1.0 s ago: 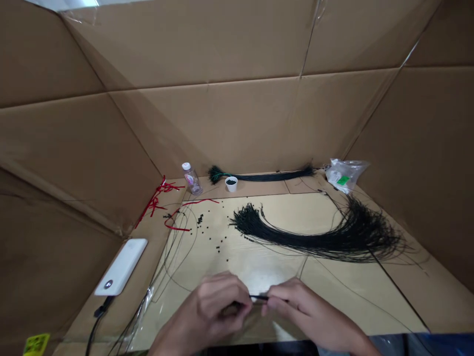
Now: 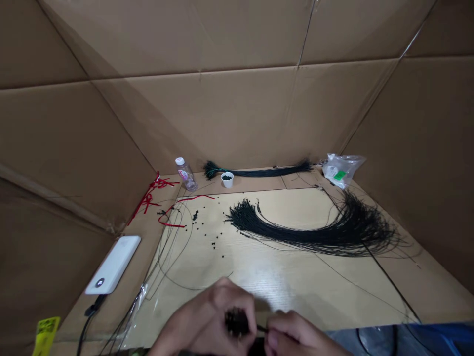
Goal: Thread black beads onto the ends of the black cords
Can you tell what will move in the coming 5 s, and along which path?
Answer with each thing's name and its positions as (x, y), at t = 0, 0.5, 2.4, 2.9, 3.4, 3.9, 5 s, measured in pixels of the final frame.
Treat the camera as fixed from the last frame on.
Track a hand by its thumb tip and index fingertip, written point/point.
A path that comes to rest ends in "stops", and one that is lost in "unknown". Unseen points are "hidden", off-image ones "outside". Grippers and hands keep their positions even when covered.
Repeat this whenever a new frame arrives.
small bunch of beaded black cords: (265, 330) (294, 274) (254, 337) (283, 279) (310, 261) (319, 248) (260, 275)
left hand: (249, 343)/(253, 345) (251, 236)/(252, 237) (239, 352)/(250, 349) (265, 267)/(271, 265) (260, 209)/(261, 212) (263, 206)/(263, 207) (245, 278)/(247, 283)
right hand: (266, 330)/outside (289, 267)/(295, 291) unknown

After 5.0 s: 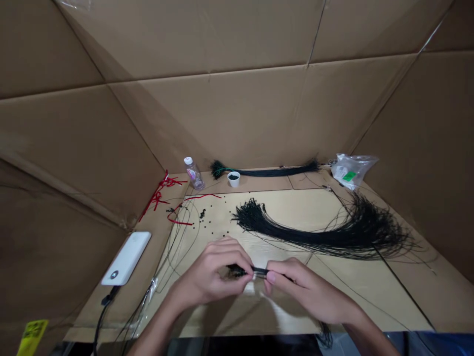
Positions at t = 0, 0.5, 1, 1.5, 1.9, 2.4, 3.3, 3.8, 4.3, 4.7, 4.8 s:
small bunch of beaded black cords: (267, 273) (274, 305) (291, 349) (295, 355) (305, 318) (302, 318) (280, 340) (308, 282) (322, 263) (329, 254) (336, 243)
left hand: (252, 275)/(255, 280) (246, 310)/(250, 314) outside/(251, 354) outside/(242, 351) (260, 324)/(265, 306) (257, 319)/(251, 318) (265, 344)/(263, 344) (268, 229)/(271, 231) (270, 209)/(269, 204) (268, 207)/(266, 207) (272, 212)/(270, 214)
right hand: (263, 270)/(269, 298) (281, 301)/(292, 334) unknown

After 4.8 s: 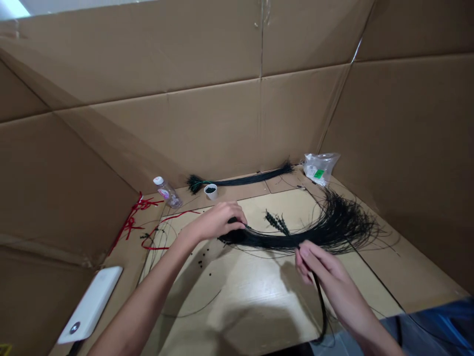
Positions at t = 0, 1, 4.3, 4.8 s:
small bunch of beaded black cords: (302, 253) (212, 348) (149, 329) (135, 332)
large bundle of black cords: (295, 240) (295, 240) (290, 259) (264, 271)
left hand: (246, 226)/(245, 228) (216, 333)/(223, 344) unknown
right hand: (296, 245)/(297, 270) (221, 320)/(236, 353) (237, 255)/(239, 261) (235, 260)/(237, 261)

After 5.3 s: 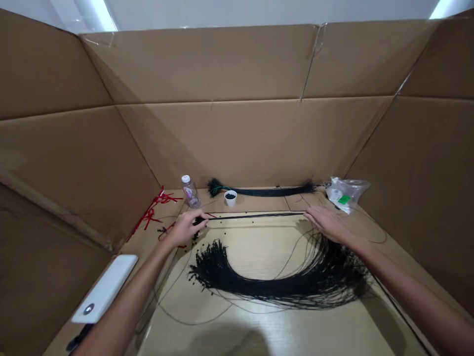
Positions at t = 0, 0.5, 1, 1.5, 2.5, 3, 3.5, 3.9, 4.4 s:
large bundle of black cords: (278, 290) (278, 290) (278, 290) (278, 290) (293, 306) (295, 318) stops
left hand: (208, 221)/(206, 223) (209, 217)/(208, 222) (205, 217)/(205, 219) (231, 257)/(234, 239) (260, 298)/(252, 289) (222, 296)/(224, 278) (184, 333)/(187, 339) (209, 299)/(208, 311) (232, 266)/(237, 272)
right hand: (304, 216)/(310, 223) (295, 216)/(296, 214) (297, 216)/(295, 212) (286, 284)/(282, 254) (321, 321)/(326, 318) (310, 321)/(307, 293) (238, 291)/(236, 291) (235, 280)/(231, 284) (235, 273)/(235, 279)

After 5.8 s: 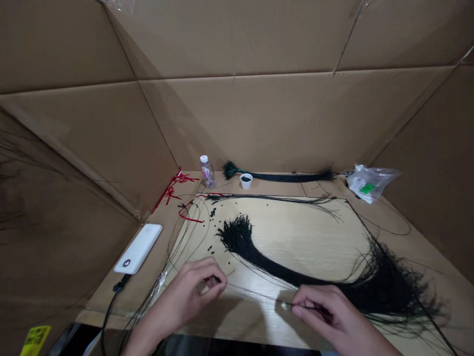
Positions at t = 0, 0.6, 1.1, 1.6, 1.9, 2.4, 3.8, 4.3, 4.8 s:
few thin beaded black cords: (259, 295) (261, 327) (260, 310) (262, 293) (265, 286) (260, 279) hidden hidden hidden
left hand: (224, 284)/(226, 293) (239, 318)/(241, 324) (233, 301)/(233, 310) (243, 282)/(241, 292) (247, 271)/(248, 277) (260, 298)/(260, 300) (226, 250)/(237, 251) (259, 234)/(253, 233) (265, 223)/(262, 230)
right hand: (292, 308)/(293, 318) (250, 242)/(246, 246) (256, 237)/(252, 241) (263, 235)/(259, 238) (263, 235)/(260, 241) (257, 283)/(261, 296) unknown

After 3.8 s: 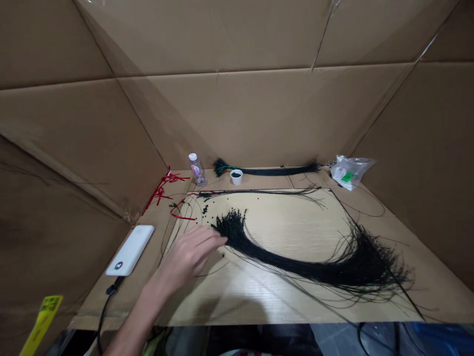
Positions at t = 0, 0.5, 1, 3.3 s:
left hand: (217, 242)/(227, 243) (250, 226)/(244, 226) (254, 215)/(251, 222) (252, 281)/(255, 277)

